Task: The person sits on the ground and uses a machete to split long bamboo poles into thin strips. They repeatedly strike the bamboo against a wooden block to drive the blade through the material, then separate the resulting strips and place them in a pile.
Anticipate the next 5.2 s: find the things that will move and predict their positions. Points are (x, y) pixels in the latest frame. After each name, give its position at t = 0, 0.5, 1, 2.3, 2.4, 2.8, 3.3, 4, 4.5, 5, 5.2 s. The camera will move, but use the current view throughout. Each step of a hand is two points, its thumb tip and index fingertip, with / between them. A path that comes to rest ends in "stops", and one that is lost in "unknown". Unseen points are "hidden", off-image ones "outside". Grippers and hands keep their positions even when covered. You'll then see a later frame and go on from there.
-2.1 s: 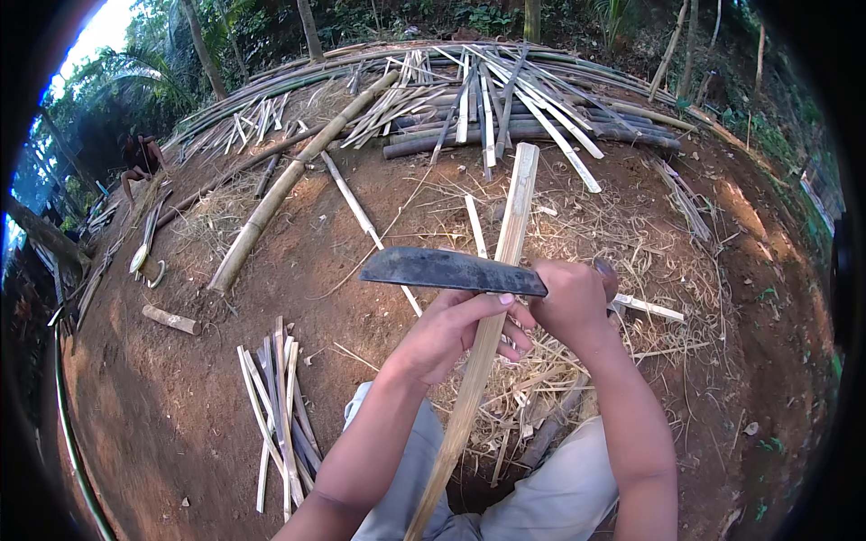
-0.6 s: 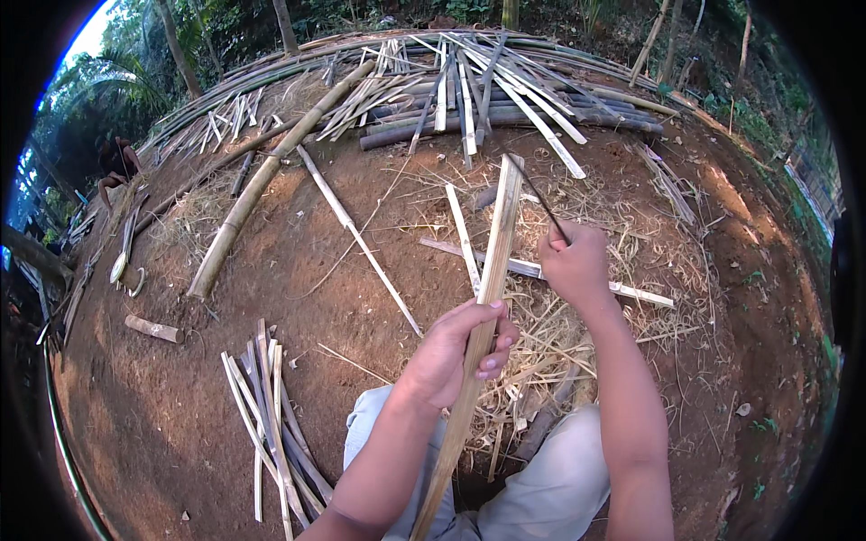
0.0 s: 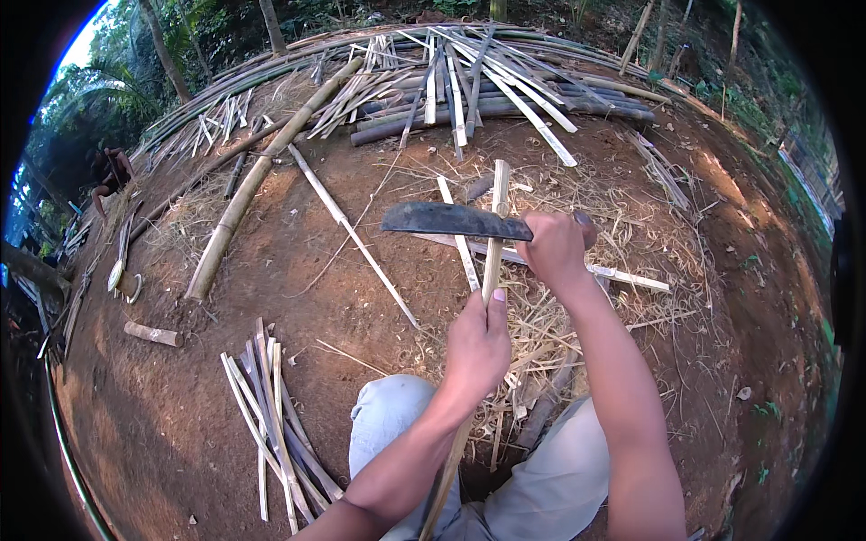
machete with curved wooden handle: (480, 225) (512, 169) (547, 177) (419, 277) (404, 289) (415, 307) (442, 248) (449, 285) (483, 190) (526, 216) (518, 203)
bamboo strip, pale inside with dark outer skin: (480, 345) (484, 360) (469, 356) (427, 374) (419, 383) (449, 361) (458, 353) (463, 359) (464, 362) (450, 355) (444, 346)
left hand: (498, 293)/(495, 317) (500, 300)/(503, 330) (493, 285)/(499, 308) (429, 276)/(454, 310) (419, 287)/(439, 320) (489, 295)/(478, 324) (498, 301)/(485, 316) (507, 310)/(491, 318) (507, 300)/(491, 313) (474, 285)/(472, 311) (441, 271)/(466, 305)
right hand: (519, 238)/(526, 241) (539, 216)/(541, 223) (558, 229)/(559, 233) (484, 256)/(500, 256) (475, 271)/(486, 272) (474, 297)/(491, 294) (506, 268)/(511, 268) (504, 257)/(516, 257) (526, 228)/(529, 234) (553, 248)/(562, 246) (551, 240)/(558, 243)

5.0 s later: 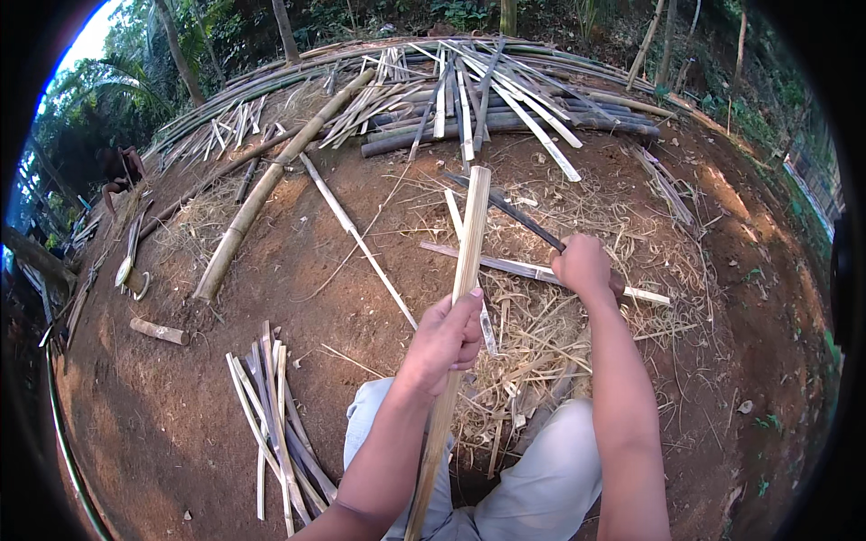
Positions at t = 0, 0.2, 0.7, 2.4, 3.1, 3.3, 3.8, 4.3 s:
machete with curved wooden handle: (532, 226) (524, 214) (450, 266) (569, 185) (537, 239) (491, 292) (468, 325) (465, 355)
bamboo strip, pale inside with dark outer skin: (453, 354) (448, 345) (455, 342) (482, 335) (519, 306) (512, 298) (492, 311) (478, 292)
left hand: (478, 289)/(476, 313) (448, 274)/(471, 307) (447, 282)/(479, 299) (452, 296)/(489, 327) (505, 302)/(523, 312) (502, 318)/(518, 321) (486, 318)/(498, 330) (471, 315)/(489, 321)
right hand: (557, 257)/(565, 256) (555, 249)/(562, 253) (499, 256)/(512, 268) (518, 220)/(505, 228) (548, 280)/(567, 297) (544, 314)/(559, 313) (523, 329)/(535, 326) (515, 341)/(518, 334)

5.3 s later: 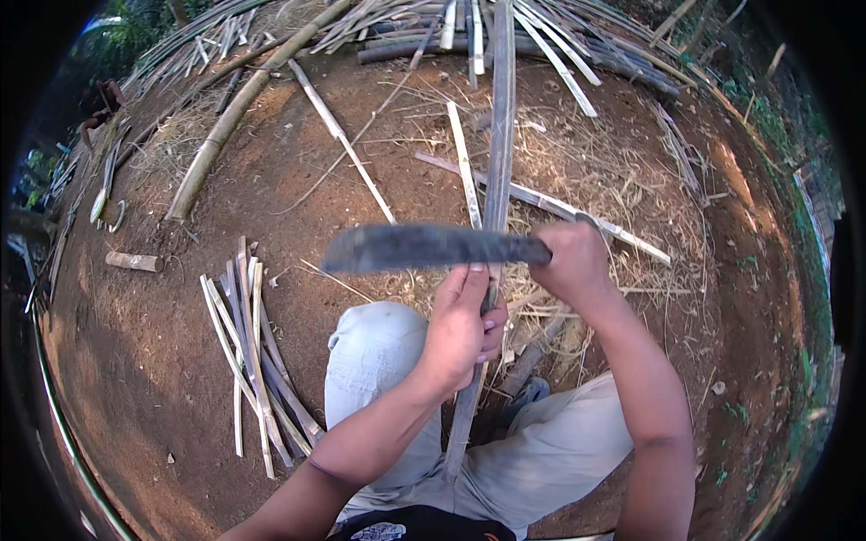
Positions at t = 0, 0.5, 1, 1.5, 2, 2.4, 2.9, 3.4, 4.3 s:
machete with curved wooden handle: (467, 248) (629, 125) (588, 124) (531, 128) (522, 145) (563, 150) (612, 160) (633, 144) (479, 255)
bamboo strip, pale inside with dark outer skin: (495, 227) (545, 290) (520, 288) (529, 275) (536, 239) (522, 271) (537, 233) (536, 232) (521, 217)
left hand: (478, 260)/(494, 279) (525, 304)/(529, 326) (509, 284)/(518, 309) (544, 242)/(540, 275) (539, 221)/(538, 257) (537, 235)/(538, 263) (518, 268)/(533, 280) (519, 264)/(524, 291) (486, 266)/(511, 288)
right hand: (534, 247)/(540, 253) (615, 190)/(616, 192) (617, 175)/(618, 177) (529, 181)/(535, 178) (523, 177)/(529, 169) (519, 166)/(523, 172) (597, 151)/(565, 172) (593, 138)/(582, 148) (511, 282)/(568, 272)

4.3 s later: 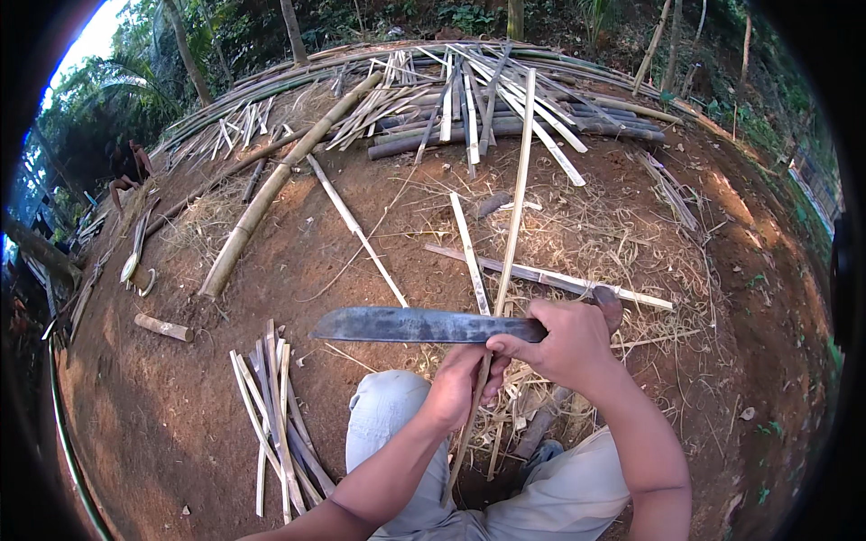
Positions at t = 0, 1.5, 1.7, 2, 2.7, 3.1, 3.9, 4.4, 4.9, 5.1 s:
machete with curved wooden handle: (467, 329) (548, 247) (508, 324) (536, 242) (535, 215) (594, 214) (582, 208) (584, 183) (647, 159) (665, 147)
bamboo strip, pale inside with dark outer skin: (502, 295) (523, 354) (511, 362) (523, 371) (524, 363) (529, 353) (531, 349) (562, 340) (575, 321) (578, 315)
left hand: (476, 338)/(499, 354) (511, 413)/(522, 427) (503, 413)/(513, 426) (510, 418)/(519, 430) (511, 420)/(520, 435) (514, 399)/(531, 413) (512, 395)/(525, 404) (521, 389)/(554, 411) (582, 300)/(589, 320) (588, 280)/(601, 313)
right hand: (492, 347)/(546, 334) (562, 269)/(594, 297) (526, 334)/(571, 327) (542, 263)/(584, 282) (550, 223)/(584, 258) (599, 205)/(587, 247) (580, 173)/(560, 169) (588, 153)/(564, 141) (611, 127)/(600, 137) (619, 124)/(604, 129)

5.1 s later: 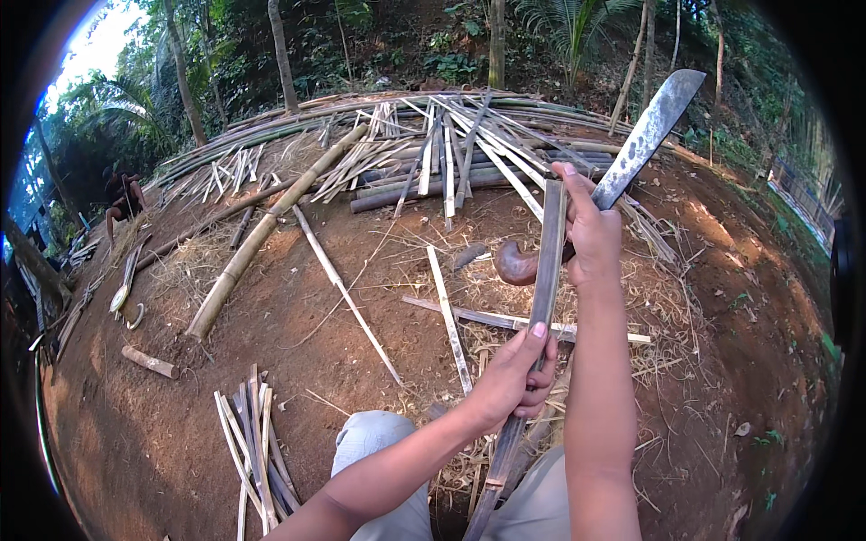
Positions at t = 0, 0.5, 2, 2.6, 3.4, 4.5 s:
machete with curved wooden handle: (612, 185) (631, 187) (459, 173) (445, 222) (420, 376) (422, 210)
bamboo strip, pale inside with dark outer skin: (530, 354) (499, 355) (503, 356) (405, 352) (420, 363) (430, 366)
left hand: (537, 321)/(553, 351) (500, 312)/(521, 333) (486, 353)/(497, 382) (395, 315)/(414, 321) (410, 338)/(435, 360) (414, 338)/(438, 362)
right hand: (564, 170)/(552, 177) (589, 161)/(577, 172) (480, 198)/(529, 225) (449, 261)/(466, 286) (415, 397)/(473, 342) (419, 257)/(476, 258)

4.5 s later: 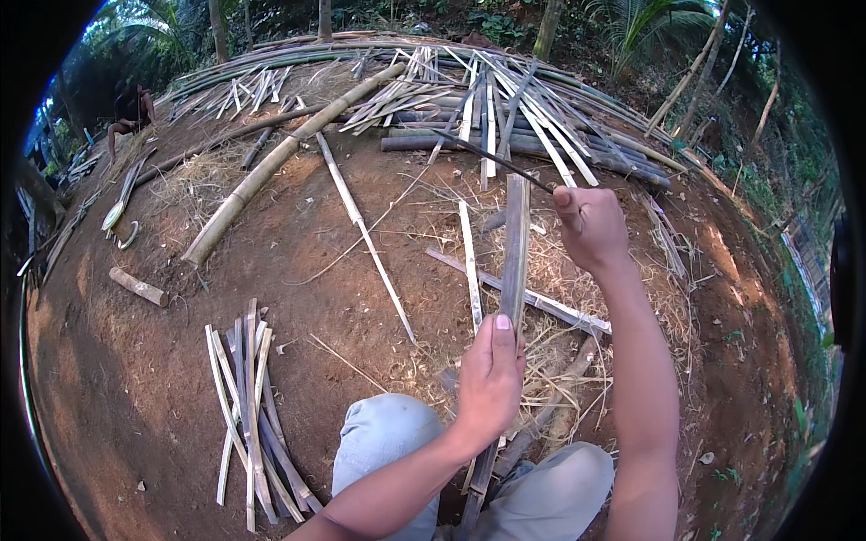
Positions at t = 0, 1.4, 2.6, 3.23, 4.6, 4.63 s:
machete with curved wooden handle: (525, 176) (492, 330) (556, 209) (514, 271) (474, 389) (478, 374)
bamboo strip, pale inside with dark outer skin: (503, 352) (511, 355) (497, 361) (481, 373) (441, 371) (442, 371)
left hand: (494, 318)/(510, 347) (503, 304)/(526, 344) (476, 311)/(508, 350) (481, 436)/(482, 460) (477, 474)/(460, 473) (479, 477)/(462, 477)
right hand: (523, 230)/(560, 241) (503, 347)/(547, 322) (507, 222)/(510, 240) (515, 310)/(529, 327) (474, 404)/(519, 368) (481, 388)/(525, 358)

